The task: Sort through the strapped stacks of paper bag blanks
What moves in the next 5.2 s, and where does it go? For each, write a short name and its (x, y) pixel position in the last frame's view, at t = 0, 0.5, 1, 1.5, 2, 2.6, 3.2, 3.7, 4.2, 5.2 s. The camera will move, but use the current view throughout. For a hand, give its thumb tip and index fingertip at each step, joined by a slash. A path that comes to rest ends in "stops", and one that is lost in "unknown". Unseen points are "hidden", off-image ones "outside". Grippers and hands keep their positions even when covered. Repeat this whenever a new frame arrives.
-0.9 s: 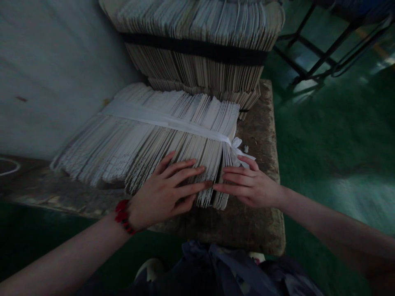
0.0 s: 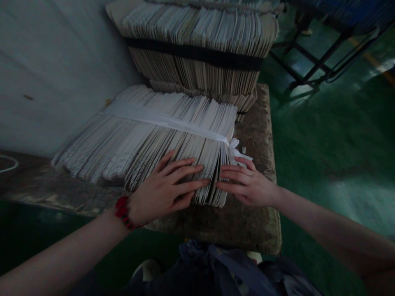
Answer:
right hand: (234, 189)/(217, 187) (234, 188)/(217, 186) (231, 185)/(216, 183) (233, 185)/(217, 183) (232, 184)/(212, 179) (232, 184)/(214, 181) (232, 184)/(212, 176) (233, 182)/(211, 173) (233, 182)/(214, 178) (231, 181)/(212, 175)

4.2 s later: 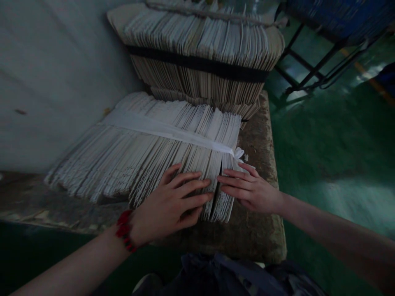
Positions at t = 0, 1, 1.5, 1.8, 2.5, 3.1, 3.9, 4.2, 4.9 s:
right hand: (240, 194)/(222, 191) (238, 193)/(220, 189) (240, 194)/(221, 191) (238, 194)/(217, 190) (238, 194)/(219, 192) (238, 194)/(216, 186) (238, 192)/(217, 190) (237, 192)/(214, 184) (237, 191)/(216, 189)

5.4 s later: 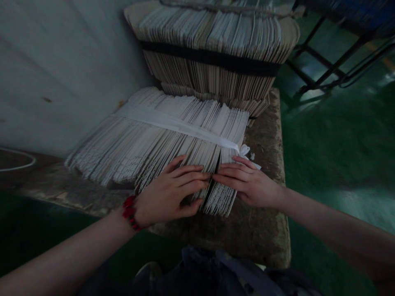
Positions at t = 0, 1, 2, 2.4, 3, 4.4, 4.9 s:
left hand: (200, 198)/(209, 187) (199, 199)/(207, 187) (199, 199)/(207, 187) (198, 199)/(205, 189) (198, 201)/(203, 191) (190, 197)/(202, 191) (187, 196)/(202, 189)
right hand: (241, 188)/(215, 178) (248, 192)/(219, 182) (241, 193)/(213, 186) (241, 193)/(212, 173) (244, 195)/(210, 177) (241, 194)/(214, 186) (241, 192)/(207, 175)

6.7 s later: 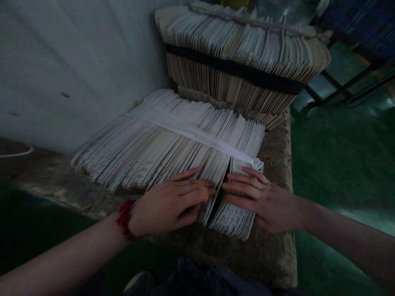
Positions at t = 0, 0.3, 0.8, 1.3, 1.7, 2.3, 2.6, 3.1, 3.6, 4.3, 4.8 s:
right hand: (257, 211)/(224, 200) (257, 209)/(223, 201) (243, 216)/(220, 200) (242, 215)/(223, 202) (242, 215)/(222, 201) (237, 219)/(217, 192) (236, 216)/(218, 195) (237, 215)/(219, 198) (221, 218)/(213, 201) (236, 212)/(218, 199) (231, 214)/(216, 200)

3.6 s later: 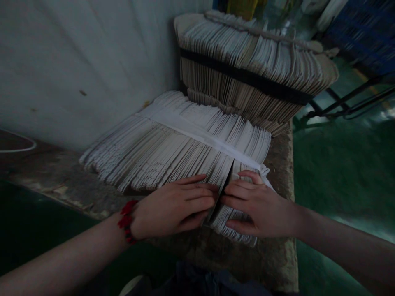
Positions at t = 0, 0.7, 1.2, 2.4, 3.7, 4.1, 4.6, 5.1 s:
left hand: (205, 214)/(216, 208) (205, 211)/(216, 208) (205, 211)/(215, 208) (202, 213)/(213, 211) (199, 215)/(207, 212) (198, 215)/(207, 211) (193, 217)/(205, 210) (191, 216)/(203, 210)
right hand: (230, 223)/(222, 205) (244, 217)/(227, 203) (240, 218)/(224, 203) (239, 217)/(224, 199) (238, 217)/(216, 193) (238, 216)/(216, 196) (238, 216)/(219, 202) (240, 216)/(220, 202)

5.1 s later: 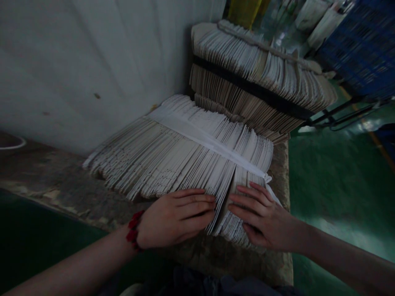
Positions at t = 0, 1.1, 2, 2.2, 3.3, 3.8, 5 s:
right hand: (247, 223)/(229, 210) (236, 230)/(221, 212) (237, 226)/(225, 213) (237, 227)/(224, 213) (235, 231)/(221, 208) (228, 231)/(220, 213) (221, 226)/(215, 212)

